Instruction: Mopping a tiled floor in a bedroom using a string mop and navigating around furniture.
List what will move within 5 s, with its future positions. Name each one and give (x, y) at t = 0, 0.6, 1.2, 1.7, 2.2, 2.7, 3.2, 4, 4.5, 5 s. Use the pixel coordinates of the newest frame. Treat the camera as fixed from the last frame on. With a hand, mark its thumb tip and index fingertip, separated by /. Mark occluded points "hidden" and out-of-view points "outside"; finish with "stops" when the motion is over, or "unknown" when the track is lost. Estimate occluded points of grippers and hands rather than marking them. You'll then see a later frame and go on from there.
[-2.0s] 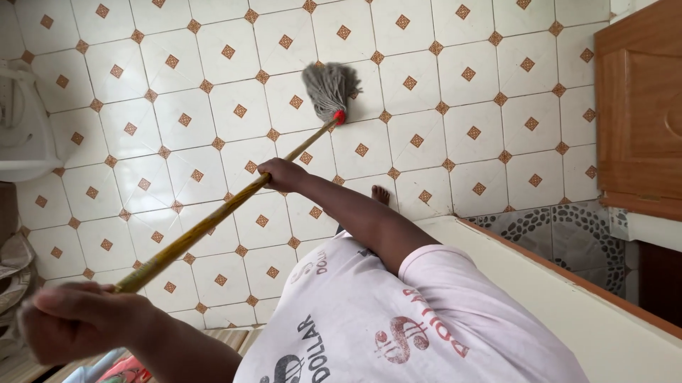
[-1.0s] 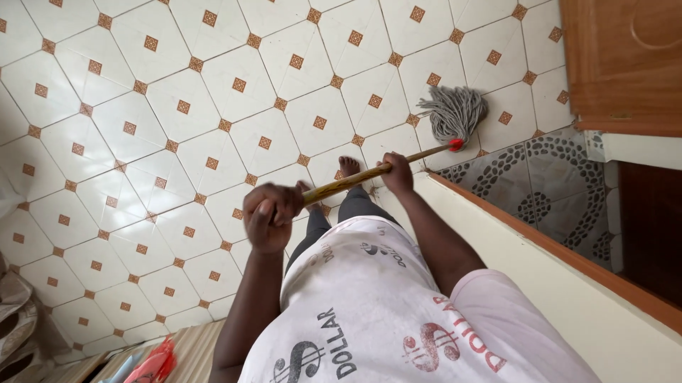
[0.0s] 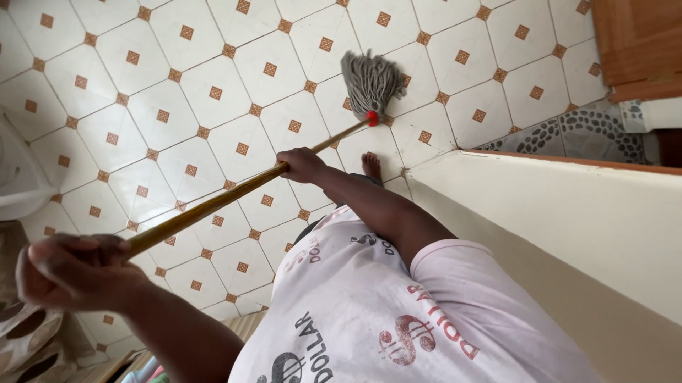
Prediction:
string mop with yellow handle: (272, 173) (397, 129) outside outside outside outside outside outside outside outside
left hand: (35, 250)/(63, 250) (314, 121)/(326, 115) outside outside outside outside outside outside outside outside
right hand: (282, 172)/(281, 169) (398, 142)/(408, 136) (410, 45)/(417, 51) outside outside outside outside outside outside outside

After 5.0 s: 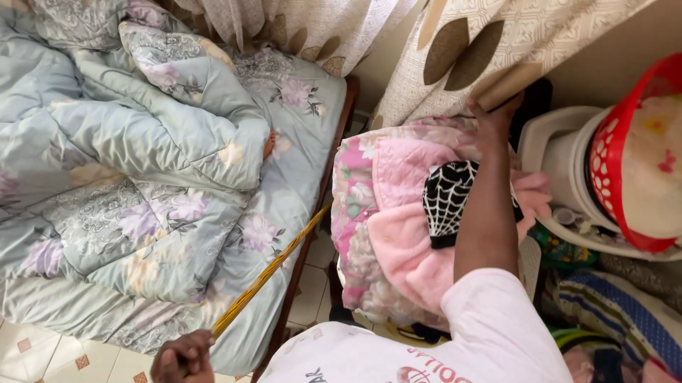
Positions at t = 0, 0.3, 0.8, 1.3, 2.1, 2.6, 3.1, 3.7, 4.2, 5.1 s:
string mop with yellow handle: (279, 261) (282, 256) (286, 235) (288, 227) (304, 235) (337, 226) (333, 269) outside (287, 374) outside
cream curtain with brown leaf pattern: (485, 53) (471, 29) (474, 35) (477, 40) (413, 81) (413, 81) (413, 81) hidden hidden hidden
left hand: (169, 353)/(195, 358) (168, 359)/(195, 365) (190, 323)/(214, 332) (190, 312)/(214, 322) (246, 301)/(276, 315) (353, 300)/(350, 306) (357, 358)/(364, 356) outside outside outside
right hand: (466, 97)/(516, 90) (443, 53)/(453, 68) unknown

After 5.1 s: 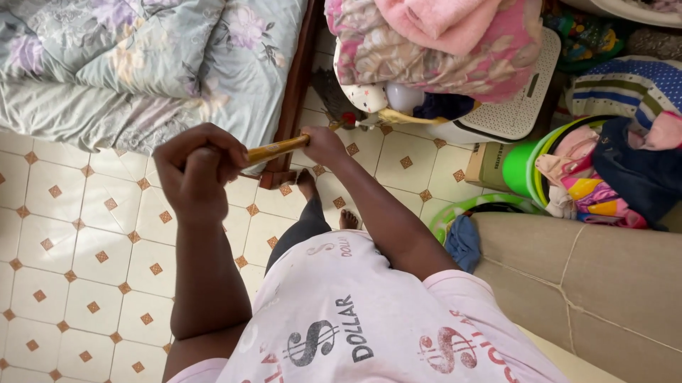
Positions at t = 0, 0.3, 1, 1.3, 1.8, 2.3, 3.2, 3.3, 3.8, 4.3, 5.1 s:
string mop with yellow handle: (293, 144) (316, 176) (304, 227) (267, 210) (219, 240) (280, 248) (398, 251) (398, 246) (386, 267) (299, 340) (205, 357)
left hand: (221, 157)/(242, 160) (229, 180)/(248, 181) (233, 297)/(261, 309) (219, 311)/(236, 331) (134, 337)/(157, 341) (174, 329)/(192, 331) (347, 331)/(351, 342) (345, 322)/(348, 332) (324, 313)/(327, 324) outside outside
right hand: (303, 144)/(306, 144) (314, 174)/(320, 175) (311, 216)/(315, 216) (275, 184)/(284, 186) (231, 214)/(242, 212) (292, 219)/(296, 219) (391, 218)/(394, 218) (391, 215)/(393, 214) (377, 230)/(381, 235) (305, 288)/(310, 295) (223, 311)/(226, 311)

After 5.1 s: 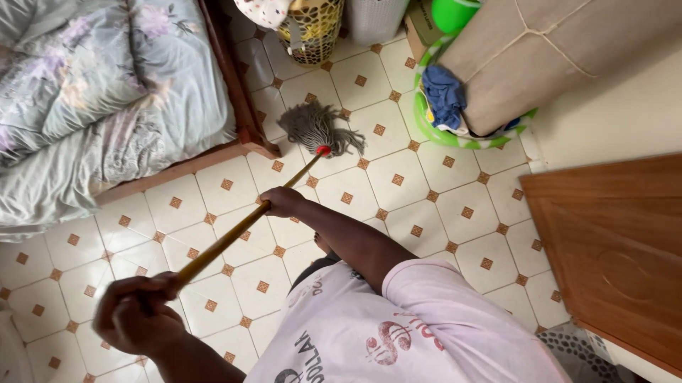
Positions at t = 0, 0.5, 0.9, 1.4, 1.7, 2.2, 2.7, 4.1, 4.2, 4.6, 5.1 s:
string mop with yellow handle: (258, 212) (344, 211) (427, 216) (420, 264) (385, 292) (318, 350) outside outside outside outside outside
left hand: (144, 305)/(158, 291) (242, 262)/(255, 259) (368, 240)/(378, 235) (376, 351)/(398, 320) outside outside outside outside outside outside outside
right hand: (264, 212)/(267, 210) (338, 210)/(341, 207) (413, 213)/(416, 210) (402, 258)/(405, 251) (363, 271)/(374, 267) (304, 311)/(307, 307) (304, 341)/(304, 337) (383, 337)/(388, 333) (368, 343)/(376, 337) (319, 382)/(321, 382) outside

